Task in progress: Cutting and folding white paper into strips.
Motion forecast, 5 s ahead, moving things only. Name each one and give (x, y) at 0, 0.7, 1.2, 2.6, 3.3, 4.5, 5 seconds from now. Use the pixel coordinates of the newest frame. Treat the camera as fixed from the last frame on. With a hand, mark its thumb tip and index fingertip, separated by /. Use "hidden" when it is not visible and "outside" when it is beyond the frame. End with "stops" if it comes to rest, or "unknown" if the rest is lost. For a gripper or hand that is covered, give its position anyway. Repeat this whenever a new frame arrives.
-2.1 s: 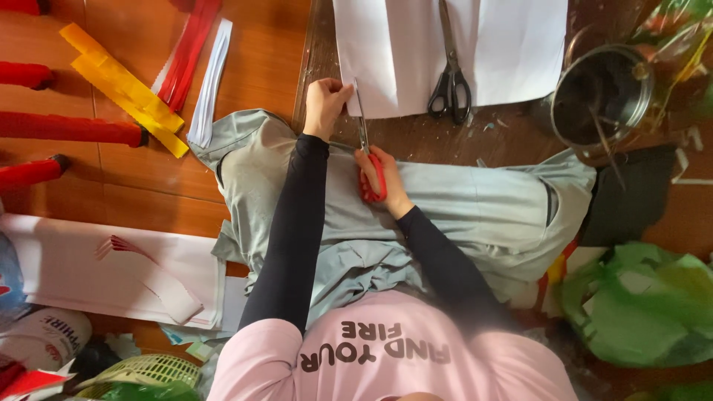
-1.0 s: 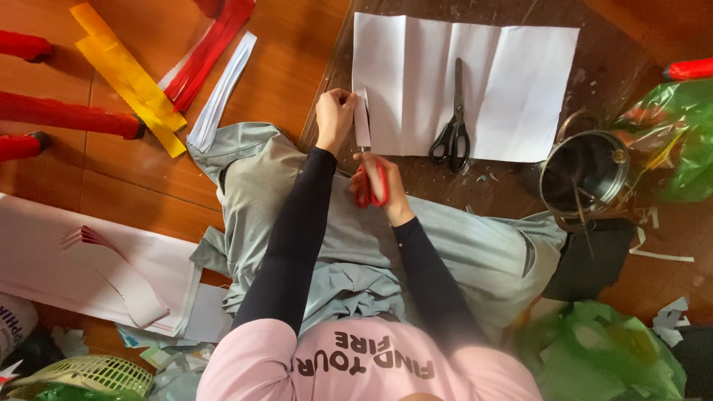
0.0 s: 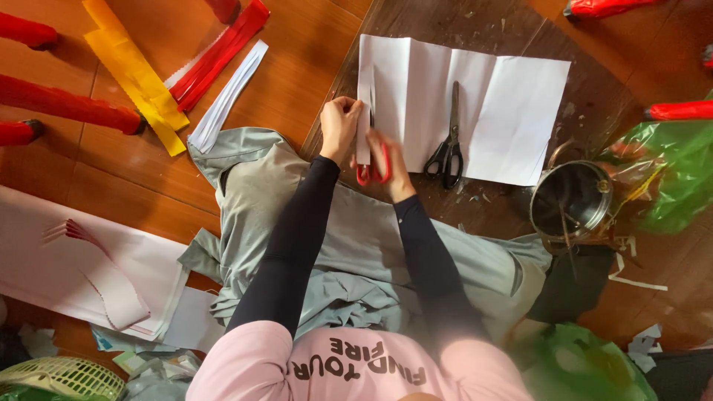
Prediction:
red-handled scissors: (372, 131) (375, 105) (377, 116) (386, 216) (372, 212) (368, 213) (365, 212)
bunch of white paper strips: hidden (364, 102) (362, 106) (345, 115) (357, 119) (355, 129) (350, 125)
left hand: (360, 101)/(358, 107) (361, 103)/(359, 109) (358, 102)/(360, 107) (338, 97)/(355, 93) (354, 109)/(373, 109) (347, 101)/(366, 106) (341, 101)/(347, 83)
right hand: (369, 130)/(361, 141) (366, 102)/(369, 121) (364, 120)/(369, 132) (375, 233)/(377, 225) (354, 228)/(362, 214) (353, 221)/(362, 217) (350, 218)/(361, 218)

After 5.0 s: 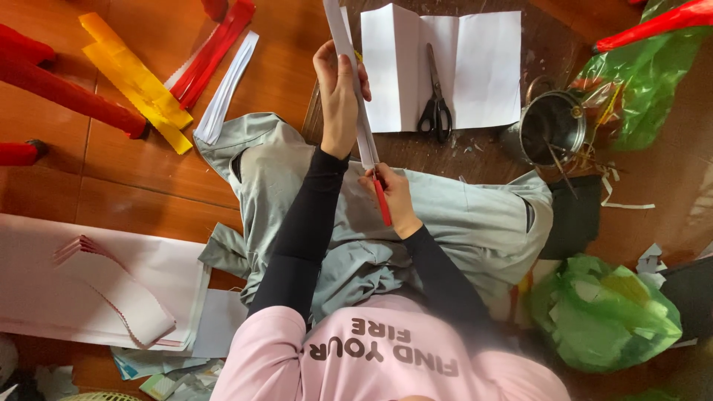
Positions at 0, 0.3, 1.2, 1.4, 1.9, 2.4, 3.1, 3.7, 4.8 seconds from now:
red-handled scissors: (373, 170) (372, 173) (375, 177) (374, 170) (379, 169) (389, 166) (396, 163) (398, 151) (408, 188)
bunch of white paper strips: (351, 80) (351, 86) (351, 102) (355, 101) (364, 114) (380, 107) (395, 126) (398, 129) (346, 59)
left hand: (342, 56)/(343, 42) (337, 53)/(350, 36) (336, 54)/(353, 66) (344, 60)/(359, 70) (350, 60)/(363, 73) (369, 64)/(375, 67) (395, 88)/(394, 93) (407, 113)/(400, 118) (326, 54)/(337, 63)
right hand: (360, 178)/(370, 177) (361, 180)/(369, 178) (361, 184)/(365, 181) (360, 177)/(365, 174) (365, 180)/(370, 178) (375, 170)/(381, 173) (379, 163)/(382, 162) (385, 154)/(387, 155) (397, 210)/(407, 164)

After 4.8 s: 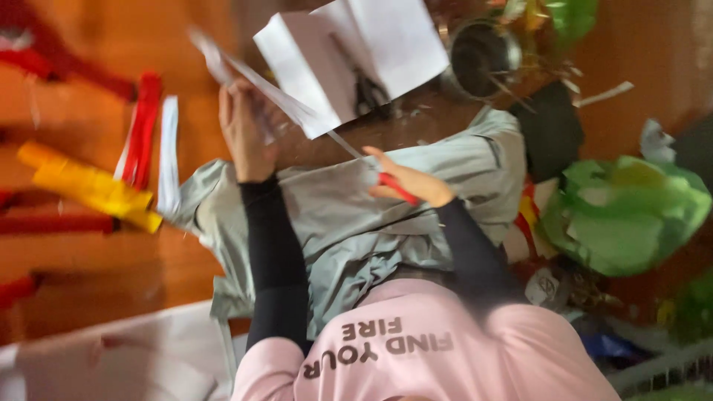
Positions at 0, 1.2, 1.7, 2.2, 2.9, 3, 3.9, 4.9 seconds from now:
red-handled scissors: (377, 173) (332, 173) (325, 170) (327, 174) (329, 170) (329, 171) (333, 181) (333, 167)
bunch of white paper strips: (254, 82) (249, 91) (249, 89) (242, 86) (271, 100) (281, 108) (288, 128) (306, 128)
left hand: (234, 87)/(247, 91) (253, 87)/(268, 91) (248, 86)/(267, 92) (237, 82)/(260, 89) (248, 84)/(273, 93) (249, 85)/(279, 93) (255, 88)/(274, 100) (279, 89)/(281, 90)
right hand: (375, 197)/(367, 151) (330, 195)/(325, 173) (316, 186)/(320, 172) (321, 189)/(328, 178) (319, 187)/(330, 176) (317, 182)/(331, 174) (323, 192)/(329, 179) (326, 181)/(332, 169)

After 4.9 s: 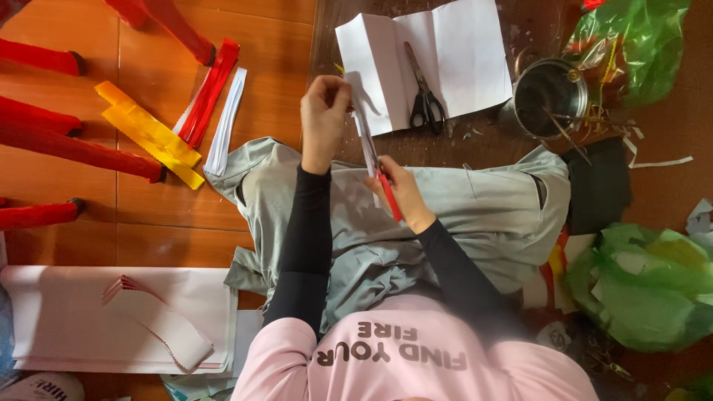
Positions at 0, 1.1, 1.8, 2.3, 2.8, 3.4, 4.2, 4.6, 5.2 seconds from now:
red-handled scissors: (377, 167) (411, 168) (417, 135) (397, 132) (425, 132) (358, 194) (375, 198) (376, 192) (373, 192)
bunch of white paper strips: (361, 125) (314, 89) (408, 178) (394, 177) (407, 157) (292, 68) (179, 101) (208, 120) (217, 114)
left hand: (345, 82)/(346, 84) (293, 87)/(282, 83) (381, 152)/(384, 149) (379, 154)/(386, 140) (367, 168)/(375, 154) (263, 102)/(267, 118) (177, 126)/(183, 130) (214, 143)/(196, 132) (207, 124)/(193, 115)
right hand: (366, 179)/(375, 170) (403, 180)/(405, 172) (403, 153)/(404, 143) (389, 153)/(396, 136) (412, 141)/(416, 131) (367, 207)/(366, 197) (381, 208)/(380, 192) (382, 204)/(381, 186) (378, 202)/(378, 186)

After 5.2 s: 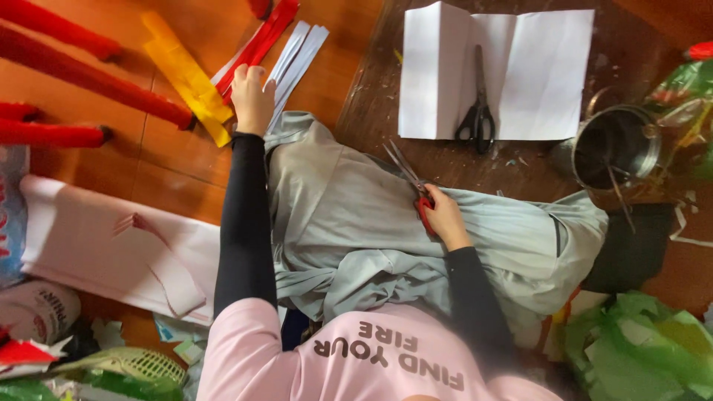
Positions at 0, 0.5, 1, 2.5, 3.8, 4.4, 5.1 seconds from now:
red-handled scissors: (419, 188) (495, 161) (519, 151) (533, 164) stops
left hand: (272, 83)/(261, 70) (427, 129)/(427, 114) (392, 130)/(393, 122) (423, 150)/(425, 144) (395, 120)/(393, 114) (384, 81)/(387, 90) (407, 110)/(402, 110)
right hand: (421, 201)/(426, 184) (480, 177)/(495, 167) (506, 159)/(518, 150) (448, 158)/(451, 146) (467, 112)/(472, 98) (417, 113)/(428, 88) (435, 99)/(447, 77)

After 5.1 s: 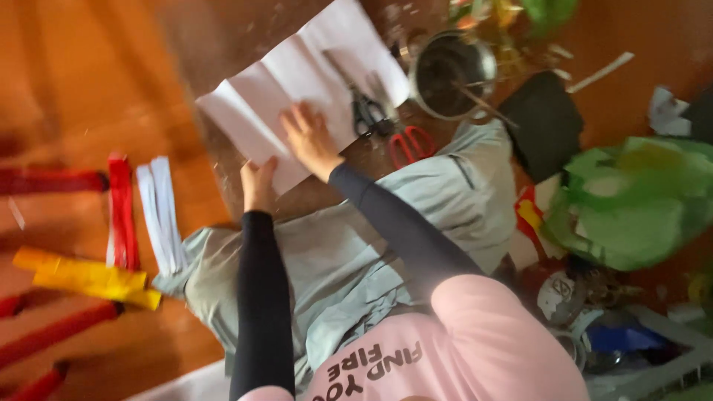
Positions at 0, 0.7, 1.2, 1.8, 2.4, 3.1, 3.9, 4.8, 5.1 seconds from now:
creased white paper sheet: (304, 95) (315, 100) (320, 97) (317, 100) (317, 104) (318, 104) (312, 109) stops
left hand: (275, 158)/(274, 159) (271, 144)/(256, 145) (286, 147)/(275, 144) (279, 150)/(275, 154) (277, 159)/(271, 162) (278, 161)/(272, 161) (277, 168)/(271, 159) (280, 162)/(275, 154) (279, 160)/(275, 153)
right hand: (288, 134)/(282, 112) (298, 133)/(294, 113) (300, 132)/(296, 112) (299, 134)/(296, 113) (288, 150)/(277, 128) (295, 143)/(278, 128) (251, 127)/(237, 104) (314, 188)/(300, 169) (322, 198)/(308, 179)

